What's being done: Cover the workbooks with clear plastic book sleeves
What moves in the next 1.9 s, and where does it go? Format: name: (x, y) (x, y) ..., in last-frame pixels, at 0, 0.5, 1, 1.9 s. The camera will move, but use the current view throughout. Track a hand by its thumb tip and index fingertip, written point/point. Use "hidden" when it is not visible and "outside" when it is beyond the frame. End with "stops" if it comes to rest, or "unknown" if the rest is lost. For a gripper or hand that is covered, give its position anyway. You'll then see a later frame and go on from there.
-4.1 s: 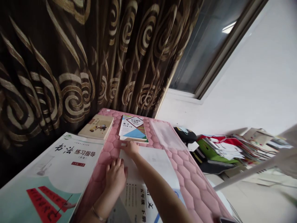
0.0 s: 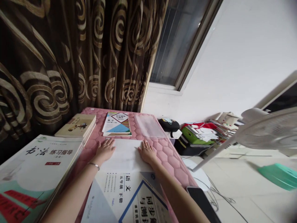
tan and white Chinese workbook: (125, 175) (127, 176) (125, 174) (118, 176)
clear plastic book sleeve: (126, 153) (128, 154) (127, 153) (114, 175)
left hand: (115, 147)/(116, 141) (117, 144)/(118, 138) (116, 141)/(116, 139) (72, 171)/(66, 175)
right hand: (139, 147)/(142, 142) (160, 177)/(159, 174) (162, 210)/(170, 213) (138, 141)/(135, 141)

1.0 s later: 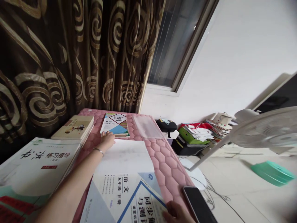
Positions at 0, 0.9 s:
tan and white Chinese workbook: (123, 177) (116, 178)
clear plastic book sleeve: (125, 155) (112, 178)
left hand: (114, 142)/(114, 140) (69, 175)/(63, 180)
right hand: (160, 211)/(167, 214) (135, 143)/(133, 143)

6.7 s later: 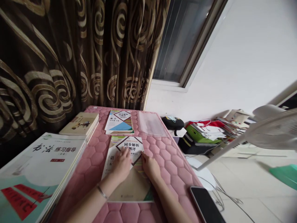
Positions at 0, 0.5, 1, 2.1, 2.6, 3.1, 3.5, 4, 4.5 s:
left hand: (128, 159)/(130, 150) (123, 160)/(120, 150) (123, 159)/(119, 149) (120, 145)/(120, 137) (127, 150)/(124, 142) (117, 176)/(117, 161) (117, 176)/(118, 161) (132, 169)/(131, 157) (121, 148)/(120, 140)
right hand: (144, 156)/(141, 152) (144, 156)/(141, 153) (144, 158)/(140, 153) (125, 147)/(126, 140) (132, 143)/(136, 137) (132, 144)/(136, 137) (125, 179)/(127, 166) (135, 182)/(136, 168) (135, 178)/(135, 166)

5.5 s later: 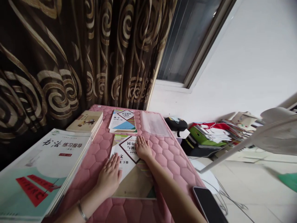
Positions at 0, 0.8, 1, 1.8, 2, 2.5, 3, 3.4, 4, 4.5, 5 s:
tan and white Chinese workbook: (130, 165) (130, 165) (129, 164) (129, 164) (135, 157) (136, 148) (135, 163) (133, 165) stops
clear plastic book sleeve: (130, 165) (130, 165) (129, 164) (129, 164) (135, 157) (136, 148) (135, 163) (133, 165) stops
translucent adhesive backing strip: hidden hidden hidden hidden hidden hidden hidden (133, 188) (134, 189) (133, 161) (133, 119)
left hand: (122, 168)/(123, 156) (118, 165)/(119, 156) (109, 162)/(118, 156) (109, 160)/(113, 155) (113, 157)/(115, 151) (119, 151)/(129, 145) (104, 181)/(115, 174) (99, 187)/(112, 180) (107, 184)/(113, 181) (123, 187)/(130, 180) (127, 187)/(131, 179)
right hand: (136, 142)/(138, 137) (141, 162)/(142, 153) (145, 162)/(145, 156) (142, 157)/(143, 158) (147, 146)/(146, 146) (145, 153)/(138, 151) (146, 184)/(139, 180) (158, 190)/(150, 185) (161, 189)/(153, 187) (165, 163)/(160, 165) (153, 116)/(151, 116)

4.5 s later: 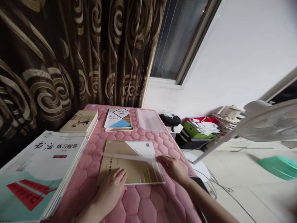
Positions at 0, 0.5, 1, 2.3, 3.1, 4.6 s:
tan and white Chinese workbook: (130, 162) (132, 163) (131, 165) (131, 161) (130, 162) (132, 183)
translucent adhesive backing strip: (130, 157) (129, 117) (139, 120) hidden hidden hidden
left hand: (121, 184)/(128, 176) (125, 183)/(128, 175) (128, 183)/(127, 176) (118, 180)/(127, 175) (119, 173)/(120, 178) unknown
right hand: (160, 158)/(155, 159) (148, 113)/(146, 114) (143, 116)/(141, 116) (134, 191)/(128, 172) (136, 174)/(134, 178) (139, 162)/(139, 167)

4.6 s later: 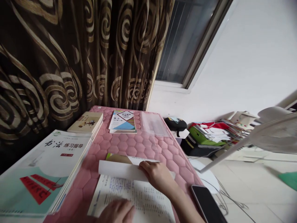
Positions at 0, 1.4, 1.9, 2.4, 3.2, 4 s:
tan and white Chinese workbook: (135, 186) (136, 177) stops
clear plastic book sleeve: (132, 159) (137, 145) (135, 146) (136, 143) (132, 139) (130, 140)
right hand: (142, 166)/(142, 171) (115, 165)/(115, 150) (113, 164)/(115, 151) (111, 167)/(115, 151) (114, 171)/(114, 153) (112, 175)/(113, 156)

